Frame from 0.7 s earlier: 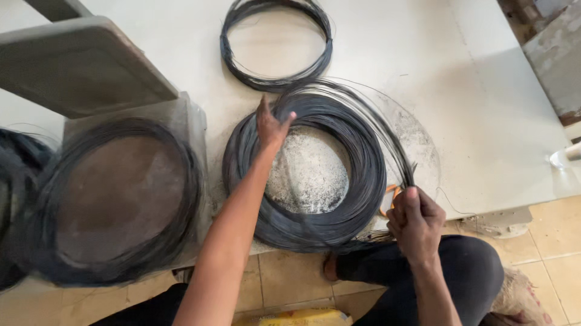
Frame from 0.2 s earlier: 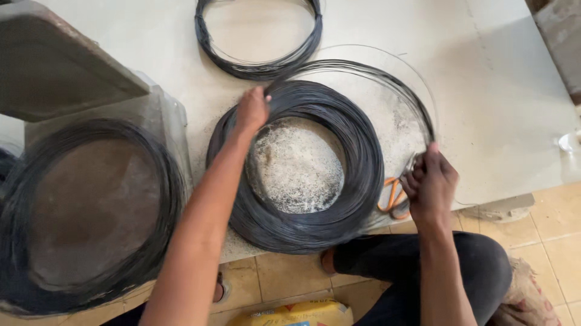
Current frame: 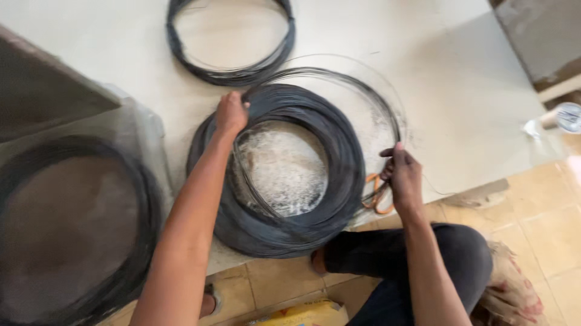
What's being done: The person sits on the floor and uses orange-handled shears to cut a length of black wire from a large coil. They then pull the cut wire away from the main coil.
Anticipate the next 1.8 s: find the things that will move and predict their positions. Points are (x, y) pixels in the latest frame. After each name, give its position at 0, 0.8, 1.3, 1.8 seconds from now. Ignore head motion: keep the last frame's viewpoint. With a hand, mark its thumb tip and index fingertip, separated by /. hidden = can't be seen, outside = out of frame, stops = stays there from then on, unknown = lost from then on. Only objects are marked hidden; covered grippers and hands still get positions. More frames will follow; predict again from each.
orange-handled shears: (380, 188) (383, 174) (394, 168) (403, 186)
loose loop of black wire strands: (360, 85) (346, 96) (357, 78) (343, 90)
right hand: (399, 144)/(384, 157) (372, 191)/(386, 194) (389, 183)/(391, 179) (408, 185)/(398, 192)

